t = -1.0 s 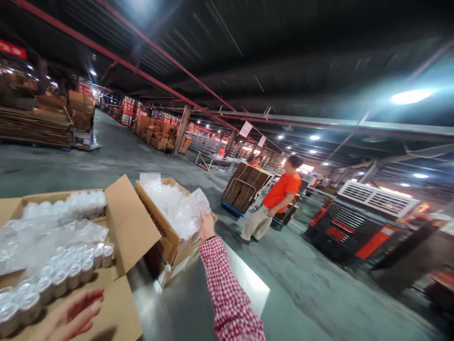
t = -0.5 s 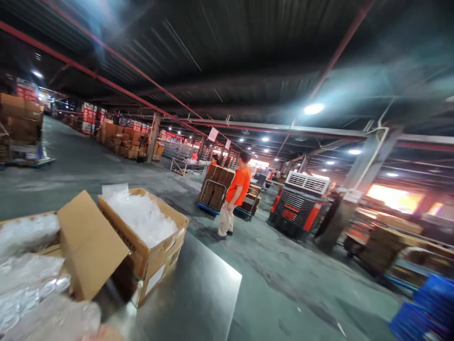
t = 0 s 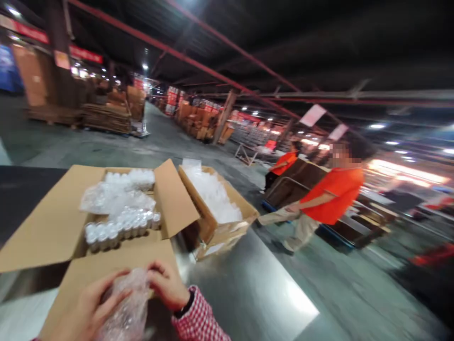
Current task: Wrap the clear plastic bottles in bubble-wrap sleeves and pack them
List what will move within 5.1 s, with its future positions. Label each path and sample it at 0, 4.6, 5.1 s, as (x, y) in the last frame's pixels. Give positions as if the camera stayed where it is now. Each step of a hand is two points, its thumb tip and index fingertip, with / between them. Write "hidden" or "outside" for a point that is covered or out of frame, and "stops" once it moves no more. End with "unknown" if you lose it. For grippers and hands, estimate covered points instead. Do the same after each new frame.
right hand: (141, 279)/(140, 278) (73, 272)/(67, 276) (84, 216)/(82, 215)

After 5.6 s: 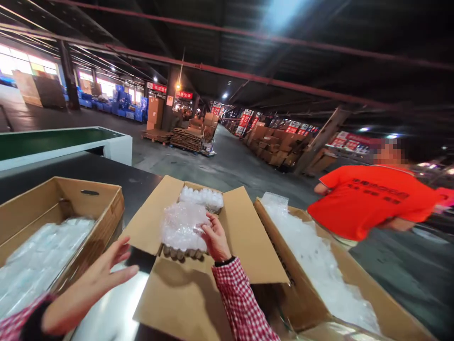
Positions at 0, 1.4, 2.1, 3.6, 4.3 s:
bubble-wrap sleeve: (184, 226) (173, 274) (168, 308) (167, 336) outside
clear plastic bottle: hidden (221, 255) (181, 299) (177, 326) outside
left hand: (131, 265)/(128, 240) (161, 275)/(157, 287) (162, 285)/(164, 298) (177, 301)/(182, 301) outside
right hand: (203, 225)/(205, 215) (222, 253)/(221, 247) (188, 314)/(181, 290) outside/(185, 288) outside

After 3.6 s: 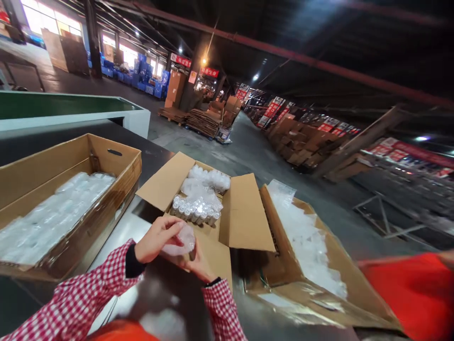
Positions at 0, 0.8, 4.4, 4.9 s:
bubble-wrap sleeve: (179, 239) (170, 265) hidden hidden
clear plastic bottle: (182, 248) (162, 289) hidden hidden
left hand: (187, 223)/(189, 229) (153, 289)/(158, 289) unknown
right hand: (184, 263)/(190, 230) (228, 277)/(219, 252) (289, 271)/(290, 272) (298, 237)/(302, 236)

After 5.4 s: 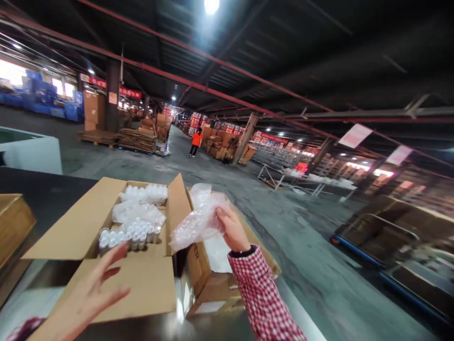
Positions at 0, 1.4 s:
bubble-wrap sleeve: (199, 223) (66, 285)
left hand: (125, 286)/(124, 249) (53, 275)/(46, 288)
right hand: (215, 207)/(209, 209) (152, 225)/(154, 225)

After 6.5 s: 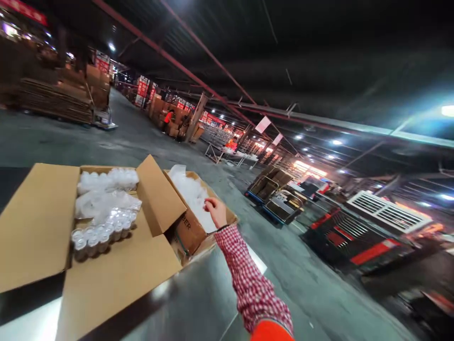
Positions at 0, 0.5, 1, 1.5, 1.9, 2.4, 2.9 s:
bubble-wrap sleeve: hidden hidden (222, 231) (161, 317) outside outside (94, 307)

